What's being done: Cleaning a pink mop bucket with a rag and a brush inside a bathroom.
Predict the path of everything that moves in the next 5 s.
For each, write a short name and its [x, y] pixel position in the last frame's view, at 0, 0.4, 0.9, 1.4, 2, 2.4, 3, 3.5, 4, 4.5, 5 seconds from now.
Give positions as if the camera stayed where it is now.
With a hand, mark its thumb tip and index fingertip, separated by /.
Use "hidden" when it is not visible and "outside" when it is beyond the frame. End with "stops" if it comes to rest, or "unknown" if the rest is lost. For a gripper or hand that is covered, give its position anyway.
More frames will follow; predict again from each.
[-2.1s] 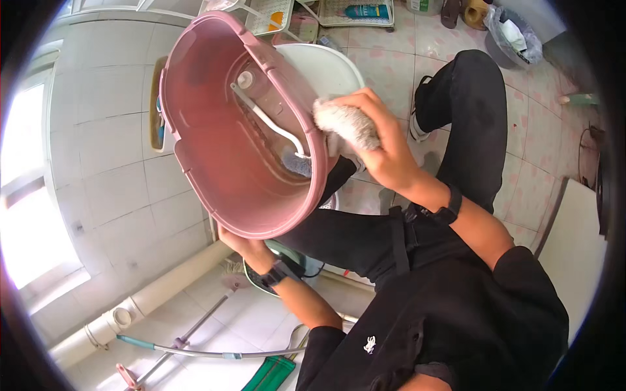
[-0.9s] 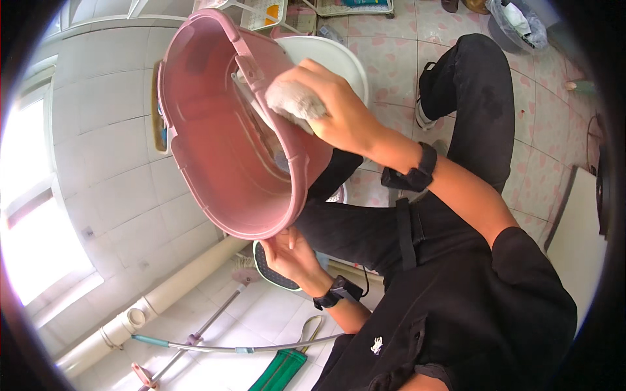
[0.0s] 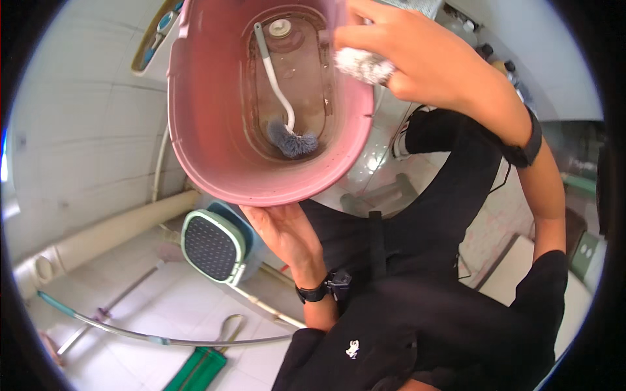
pink mop bucket: [272, 88] [299, 94] [286, 97] [277, 84] [273, 55] [274, 55] [296, 49] [290, 53] [292, 50] [290, 53] [290, 48]
whitish rag: [362, 65] [398, 144] [408, 100] [383, 137] [375, 15] [357, 54] [404, 65] [423, 36] [396, 60] [383, 134] [364, 157]
left hand: [243, 208]/[237, 178] [262, 196]/[270, 179] [273, 208]/[264, 181] [239, 195]/[236, 168] [186, 164]/[204, 134] [189, 164]/[204, 135] [172, 137]/[191, 111] [159, 135]/[181, 113] [249, 170]/[263, 138] [249, 172]/[260, 138] [248, 148]/[244, 129]
right hand: [376, 68]/[354, 51] [421, 148]/[383, 136] [435, 105]/[394, 90] [392, 159]/[361, 136] [387, 17]/outside [367, 45]/[345, 43] [429, 73]/[398, 47] [455, 32]/[436, 2] [417, 73]/[394, 34] [401, 132]/[396, 104] [382, 161]/[355, 142]

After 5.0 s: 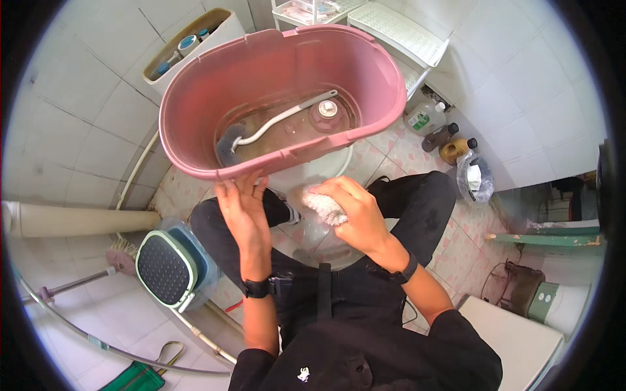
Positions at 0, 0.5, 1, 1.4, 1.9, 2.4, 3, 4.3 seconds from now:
pink mop bucket: [282, 104] [281, 100] [274, 116] [268, 121] [270, 129] [283, 125] [278, 111] [276, 99]
whitish rag: [323, 208] [438, 153] [435, 117] [379, 99] [358, 172] [325, 187] [366, 147] [326, 154]
left hand: [226, 181]/[225, 164] [222, 174]/[245, 158] [213, 187]/[234, 155] [211, 179]/[233, 149] [224, 190]/[243, 165] [231, 190]/[255, 161] [202, 146]/[220, 122] [191, 165]/[227, 156]
right hand: [338, 214]/[317, 193] [456, 148]/[460, 136] [451, 110]/[456, 95] [394, 127]/[371, 112] [374, 163]/[344, 160] [347, 190]/[314, 185] [383, 155]/[363, 155] [337, 151]/[316, 150]

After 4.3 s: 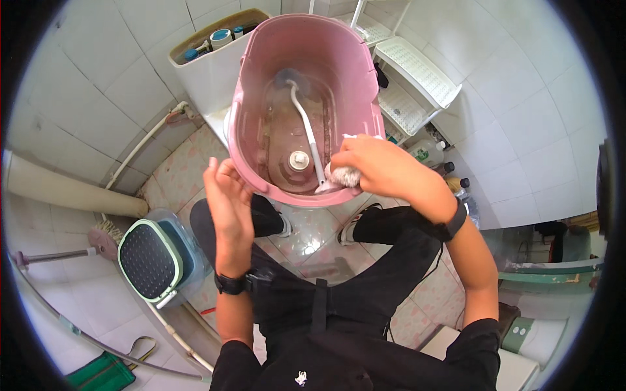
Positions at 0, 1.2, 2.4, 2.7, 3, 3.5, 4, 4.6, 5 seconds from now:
pink mop bucket: [305, 113] [310, 128] [328, 141] [340, 124] [285, 115] [154, 135] [136, 174] [109, 170] [255, 123]
whitish rag: [342, 174] [341, 177] [439, 116] [463, 166] [453, 197] [438, 193] [432, 190] [419, 187] [416, 194]
left hand: [210, 159]/[247, 158] [291, 217]/[291, 220] [266, 203]/[269, 215] [257, 151]/[267, 172] [177, 115]/[188, 116] [70, 165]/[77, 157] [87, 157]/[90, 170] [29, 158]/[36, 147] [104, 125]/[119, 116]
right hand: [352, 174]/[334, 169] [366, 166]/[340, 166] [455, 127]/[447, 105] [478, 175]/[484, 164] [467, 195]/[472, 187] [450, 193]/[456, 184] [445, 189]/[449, 178] [434, 189]/[436, 176] [425, 198]/[431, 184]

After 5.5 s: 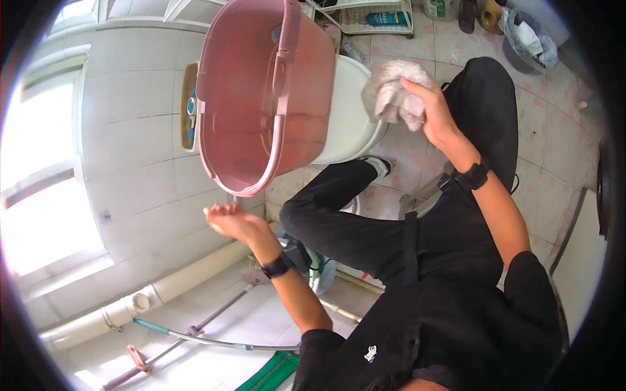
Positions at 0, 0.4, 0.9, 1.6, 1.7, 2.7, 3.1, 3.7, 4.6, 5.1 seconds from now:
pink mop bucket: [264, 96] [269, 91] [264, 95] [264, 92] [263, 93] [264, 91] [265, 88] [265, 89] [266, 83] [265, 88]
whitish rag: [397, 94] [364, 115] [310, 50] [309, 75] [307, 90] [336, 49] [320, 111] [321, 95] [327, 73] [331, 108]
left hand: [206, 205]/[220, 204] [285, 147]/[260, 125] [285, 147]/[263, 116] [274, 156]/[265, 114] [273, 156]/[264, 115] [276, 149]/[266, 110] [272, 150]/[266, 108] stops
right hand: [402, 79]/[396, 68] [369, 106]/[359, 98] [307, 78]/[301, 54] [306, 106]/[293, 74] [307, 124]/[288, 94] [334, 67]/[332, 38] [326, 135]/[305, 109] [323, 122]/[309, 95] [330, 83]/[317, 69] [333, 118]/[319, 102]

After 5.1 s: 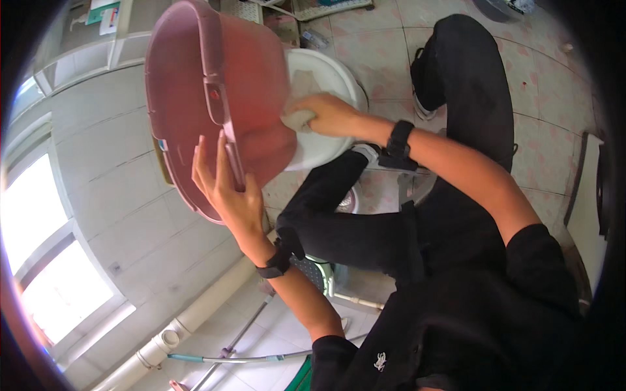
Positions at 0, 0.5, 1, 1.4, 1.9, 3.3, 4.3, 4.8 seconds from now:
pink mop bucket: [221, 108] [225, 106] [227, 106] [225, 105] [224, 109] [217, 110] [220, 105] [237, 104]
whitish rag: [300, 106] [292, 80] [283, 33] [294, 72] [299, 92] [289, 52] [312, 135] [383, 28]
left hand: [241, 177]/[224, 134] [244, 169]/[228, 125] [245, 172]/[229, 128] [245, 171]/[226, 130] [245, 171]/[225, 129] [238, 180]/[219, 138] [230, 169]/[206, 151] [271, 216]/[264, 210]
right hand: [305, 116]/[286, 103] [298, 87]/[280, 68] [282, 49]/[271, 28] [291, 72]/[274, 62] [309, 101]/[286, 82] [295, 50]/[277, 39] [314, 121]/[285, 119] [392, 31]/[381, 22]

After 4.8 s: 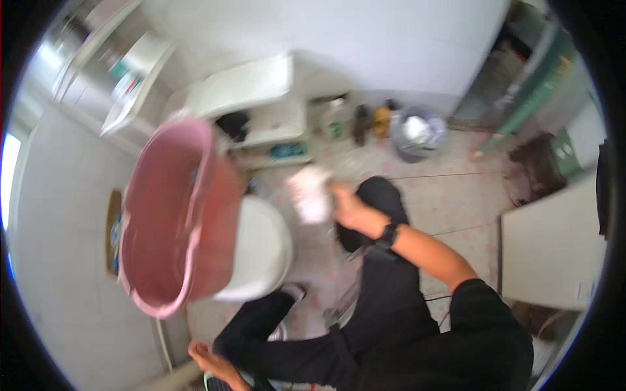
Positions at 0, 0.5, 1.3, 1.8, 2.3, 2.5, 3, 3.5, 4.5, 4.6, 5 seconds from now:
whitish rag: [310, 194] [314, 201] [337, 180] [334, 179] [335, 180] [334, 178] [303, 204] [304, 204] [329, 192] [342, 182] [321, 168]
left hand: [201, 347]/[194, 341] [203, 343]/[210, 339] [180, 383]/[182, 370] [176, 356]/[191, 359] [228, 384]/[213, 381] [237, 374]/[221, 369] outside/[327, 387] unknown
right hand: [317, 197]/[310, 188] [326, 181]/[311, 183] [353, 158]/[342, 158] [348, 157]/[338, 157] [350, 157]/[340, 157] [348, 157]/[339, 156] [311, 190]/[301, 189] [306, 190]/[292, 193] [344, 185]/[335, 181] [349, 164]/[342, 161] [332, 148]/[326, 145]

